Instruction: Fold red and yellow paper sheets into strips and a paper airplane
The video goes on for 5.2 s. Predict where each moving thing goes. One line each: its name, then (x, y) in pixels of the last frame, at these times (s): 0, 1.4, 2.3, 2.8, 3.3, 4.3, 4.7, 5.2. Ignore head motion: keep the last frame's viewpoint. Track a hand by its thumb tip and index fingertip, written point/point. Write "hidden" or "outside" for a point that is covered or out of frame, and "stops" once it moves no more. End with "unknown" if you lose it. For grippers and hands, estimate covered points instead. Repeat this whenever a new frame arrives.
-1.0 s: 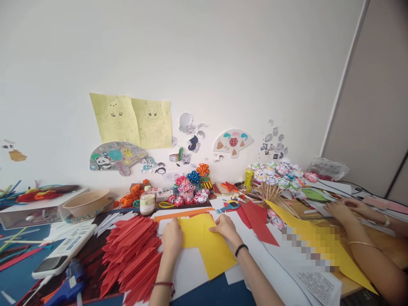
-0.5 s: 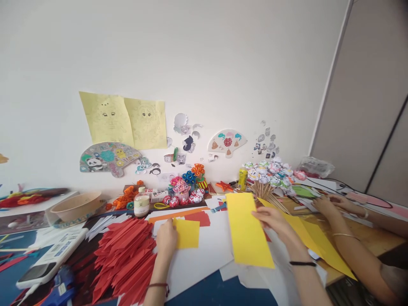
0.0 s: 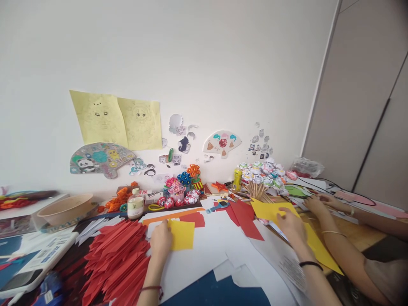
small yellow paper piece: (182, 235) (186, 238) (189, 242) (190, 243) (183, 237) (182, 238) (189, 227) (194, 223)
yellow paper square: hidden (205, 249) (258, 204) (226, 210) stops
left hand: (167, 228)/(167, 223) (179, 228)/(179, 229) (178, 232)/(177, 239) (178, 233)/(178, 238) (175, 223)/(177, 227) (174, 224)/(174, 222) (183, 218)/(186, 216) (190, 218)/(194, 214)

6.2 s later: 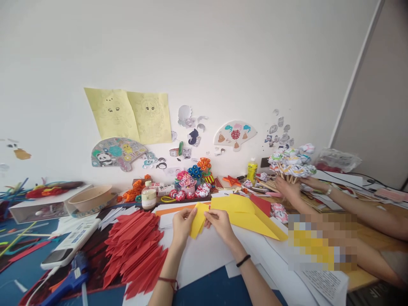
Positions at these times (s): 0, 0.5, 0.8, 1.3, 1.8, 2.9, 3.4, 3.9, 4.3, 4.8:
small yellow paper piece: (199, 220) (199, 218) (200, 221) (199, 220) (200, 224) (201, 226) (202, 222) (206, 214) (205, 213) (205, 224)
left hand: (197, 208)/(198, 213) (197, 208)/(195, 216) (201, 213)/(199, 218) (203, 214)/(198, 221) (200, 212)/(200, 217) (198, 210)/(197, 219) (200, 212)/(196, 222) (203, 215)/(200, 222) stops
right hand: (205, 211)/(204, 220) (205, 211)/(203, 218) (206, 210)/(205, 219) (206, 210)/(206, 219) (205, 211)/(205, 219) (205, 212)/(207, 222) (208, 210)/(209, 218) (214, 205)/(217, 216) (212, 206)/(214, 215) (205, 214)/(208, 219)

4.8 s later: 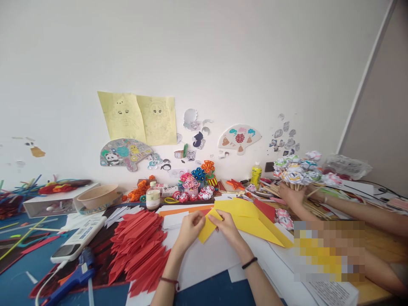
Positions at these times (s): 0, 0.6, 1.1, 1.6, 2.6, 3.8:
small yellow paper piece: (208, 226) (214, 219) (205, 231) (208, 234) (197, 219) (209, 232)
left hand: (205, 217)/(204, 223) (200, 221)/(201, 224) (197, 213)/(197, 217) (198, 215)/(198, 220) (187, 208)/(188, 210) (203, 224)/(206, 228)
right hand: (209, 216)/(211, 222) (216, 210)/(220, 216) (207, 223)/(206, 225) (209, 224)/(209, 229) (214, 215)/(214, 221) (212, 213)/(211, 215)

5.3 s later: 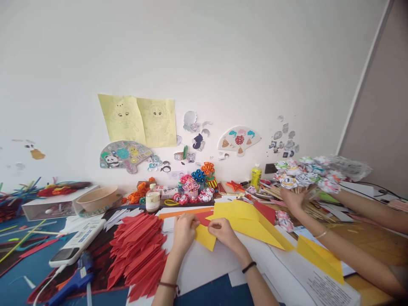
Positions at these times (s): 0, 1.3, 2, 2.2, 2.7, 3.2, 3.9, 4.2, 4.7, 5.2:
small yellow paper piece: (205, 236) (209, 216) (276, 220) (297, 231) stops
left hand: (195, 222)/(198, 225) (210, 225)/(206, 211) (209, 221)/(213, 222) (211, 228)/(216, 233) (197, 225)/(200, 228) (193, 225)/(194, 228) stops
right hand: (210, 229)/(209, 232) (209, 218)/(212, 226) (276, 221)/(277, 228) (310, 232)/(315, 239) (204, 223)/(202, 223) (200, 229)/(196, 230) stops

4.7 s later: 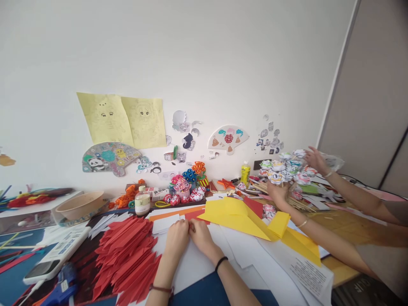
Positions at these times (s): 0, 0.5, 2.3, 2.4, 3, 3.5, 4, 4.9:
left hand: (184, 227)/(187, 228) (184, 228)/(187, 228) (191, 244)/(201, 256) (196, 231)/(207, 236) (176, 228)/(180, 223) stops
right hand: (192, 228)/(189, 230) (192, 228)/(189, 230) (239, 193)/(242, 208) (209, 204)/(206, 214) (199, 217)/(192, 213) (191, 222)/(190, 210) (189, 220)/(189, 211) (208, 215)/(208, 210)

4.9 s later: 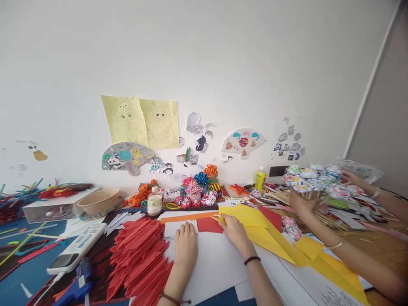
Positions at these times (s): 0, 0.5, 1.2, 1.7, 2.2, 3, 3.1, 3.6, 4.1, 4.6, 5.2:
long yellow paper rectangle: (240, 216) (246, 215) (250, 218) hidden hidden hidden hidden hidden hidden hidden hidden
large folded yellow sheet: (264, 235) (267, 234) (268, 234) (270, 238) (270, 241) (271, 242) (272, 242) (271, 225) stops
right hand: (222, 223)/(221, 217) (223, 215)/(224, 221) (228, 214)/(225, 212) (231, 214)/(225, 205) (230, 215)/(228, 217) (232, 213)/(233, 212) (234, 210)/(237, 209) (228, 216)/(228, 211) (227, 221)/(225, 218) (216, 223)/(214, 214) (211, 231)/(211, 216)

